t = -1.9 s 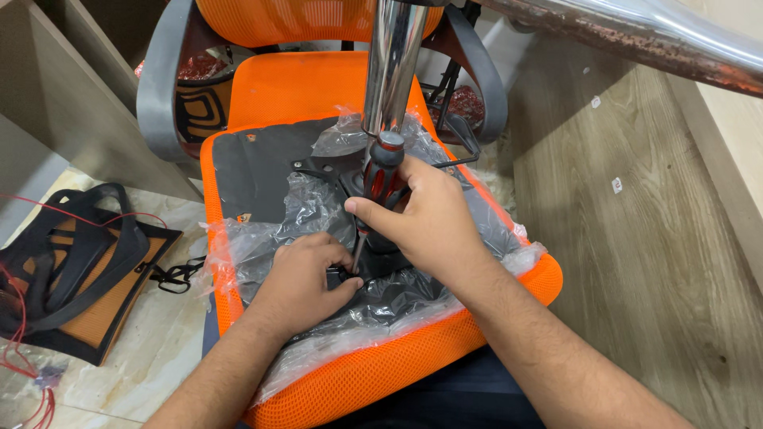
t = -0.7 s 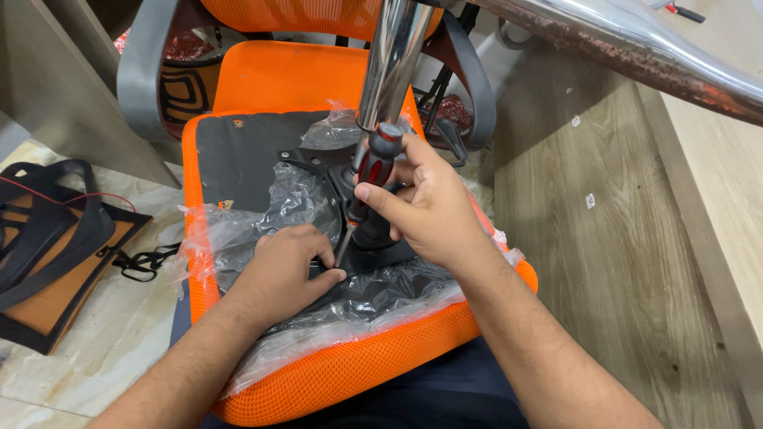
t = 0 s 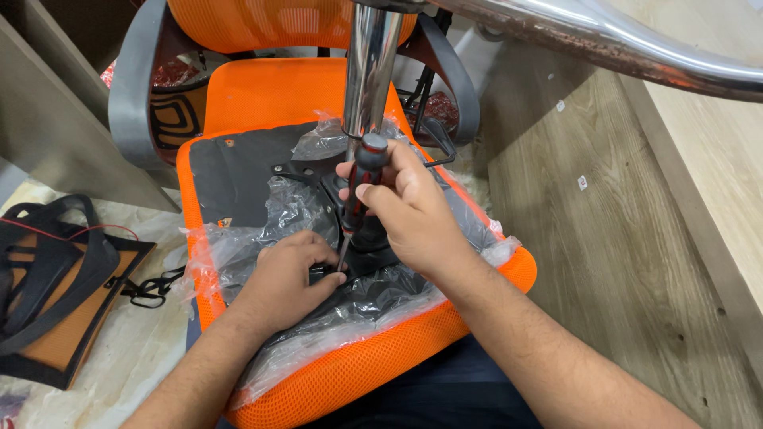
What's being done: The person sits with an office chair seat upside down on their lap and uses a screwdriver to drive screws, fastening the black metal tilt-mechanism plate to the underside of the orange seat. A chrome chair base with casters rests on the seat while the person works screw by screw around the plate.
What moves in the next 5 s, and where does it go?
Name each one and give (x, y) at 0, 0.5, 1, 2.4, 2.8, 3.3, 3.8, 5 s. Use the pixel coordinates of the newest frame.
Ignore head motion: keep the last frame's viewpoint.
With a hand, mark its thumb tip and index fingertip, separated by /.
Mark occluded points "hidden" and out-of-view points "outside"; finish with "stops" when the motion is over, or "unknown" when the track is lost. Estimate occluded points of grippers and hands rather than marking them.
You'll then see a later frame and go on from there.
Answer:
red and black screwdriver: (359, 194) (357, 195) (356, 199) (344, 207) (344, 204) (342, 200) (351, 197) (340, 209)
right hand: (367, 192)/(359, 161) (368, 168)/(357, 155) (354, 176)/(356, 165) (334, 196)/(319, 179) (345, 187)/(332, 165) (353, 164)/(338, 163) (363, 153)/(346, 169) (390, 151)/(328, 196)

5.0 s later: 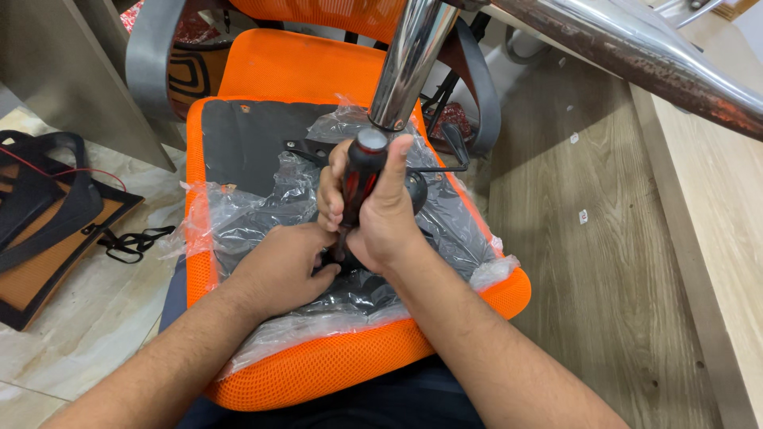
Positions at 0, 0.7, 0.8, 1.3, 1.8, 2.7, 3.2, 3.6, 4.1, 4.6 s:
red and black screwdriver: (355, 193) (357, 194) (355, 191) (365, 186) (349, 192) (375, 190) (387, 196) (381, 185) (385, 190) (376, 182)
right hand: (417, 143)/(344, 178) (421, 151)/(338, 179) (385, 164)/(349, 189) (414, 152)/(358, 180) (397, 168)/(341, 207) (390, 138)/(377, 155) (446, 135)/(397, 161) (441, 126)/(380, 154) (432, 133)/(398, 147) (428, 126)/(384, 125)

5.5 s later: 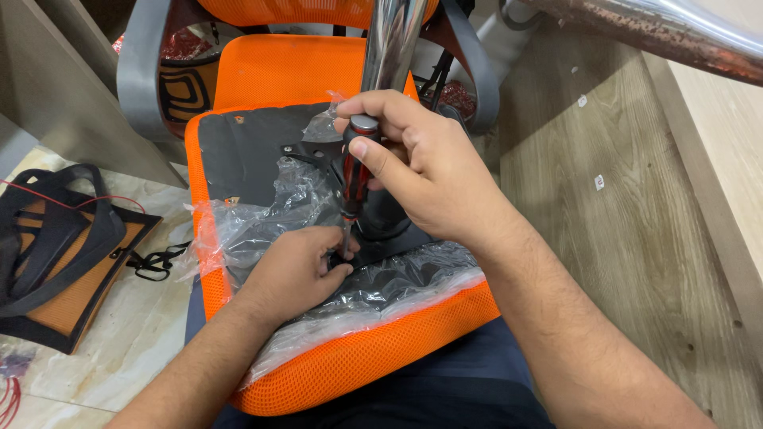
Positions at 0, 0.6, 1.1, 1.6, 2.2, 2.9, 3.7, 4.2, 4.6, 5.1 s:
red and black screwdriver: (355, 181) (348, 183) (349, 180) (374, 180) (365, 176) (375, 181) (375, 180) (376, 182) (353, 178) (378, 169)
left hand: (346, 274)/(351, 251) (348, 273)/(350, 250) (347, 271)/(350, 253) (355, 265)/(350, 249) (346, 265)/(348, 252) (348, 266)/(343, 253) (350, 263)/(335, 252) (344, 260)/(340, 247) (347, 263)/(335, 254) (351, 264)/(349, 247)
right hand: (356, 146)/(345, 114) (342, 178)/(343, 113) (329, 192)/(348, 104) (349, 195)/(376, 111) (351, 194)/(371, 161) (363, 210)/(384, 180) (369, 211)/(394, 152) (367, 220)/(385, 187) (346, 226)/(364, 191) (366, 199)/(381, 143)

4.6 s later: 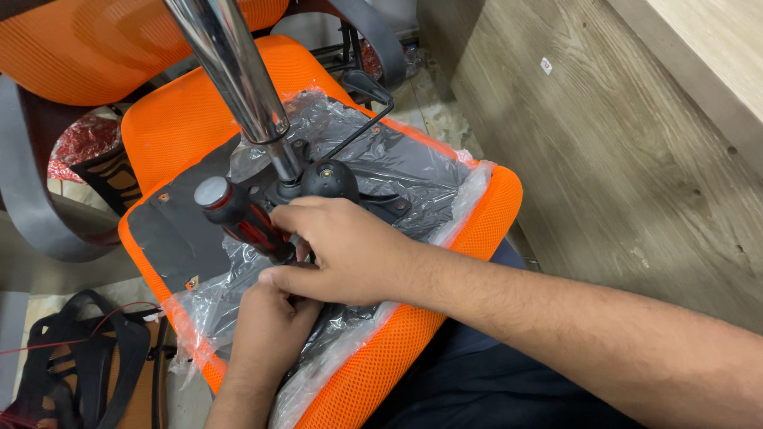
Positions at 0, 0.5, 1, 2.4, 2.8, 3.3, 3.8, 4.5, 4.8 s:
red and black screwdriver: (258, 231) (269, 215) (299, 204) (276, 209) (272, 210) (254, 228) (262, 217) (267, 233) (272, 223)
right hand: (273, 283)/(279, 234) (272, 251)/(260, 185) (288, 241)/(311, 193) (270, 224)/(262, 152) (266, 232)/(255, 160) (230, 251)/(238, 203) (225, 234)/(261, 191) (258, 257)/(246, 206) (227, 228)/(238, 179)

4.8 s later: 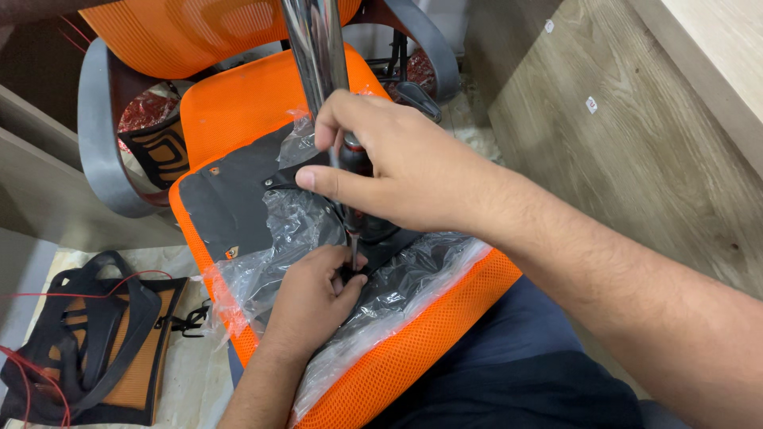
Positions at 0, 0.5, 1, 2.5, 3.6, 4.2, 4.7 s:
red and black screwdriver: (353, 188) (337, 193) (340, 187) (358, 181) (379, 186) (383, 185) (365, 190)
right hand: (314, 185)/(331, 144) (318, 167)/(296, 122) (338, 165)/(329, 123) (364, 166)/(338, 139) (378, 158)/(370, 130) (398, 174)/(376, 132) (354, 165)/(352, 139)

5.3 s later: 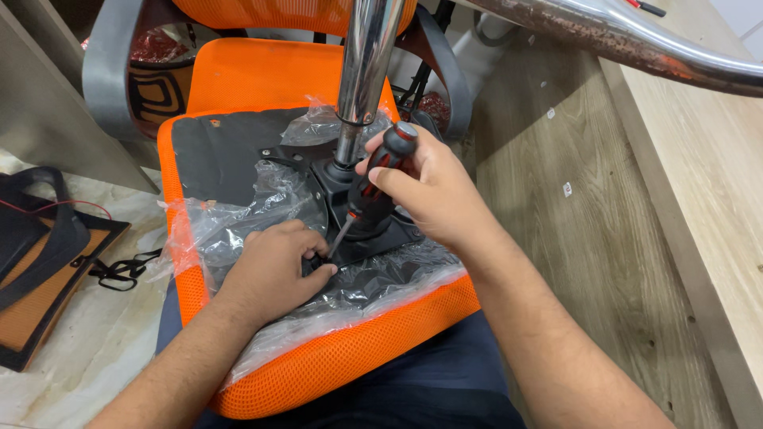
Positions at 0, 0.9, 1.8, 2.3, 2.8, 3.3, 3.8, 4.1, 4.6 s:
right hand: (374, 171)/(372, 148) (354, 181)/(360, 154) (355, 168)/(365, 147) (345, 170)/(369, 170) (350, 184)/(365, 158) (347, 206)/(342, 161) (345, 212)/(335, 182) (340, 188)/(357, 172) (339, 184)/(363, 168)

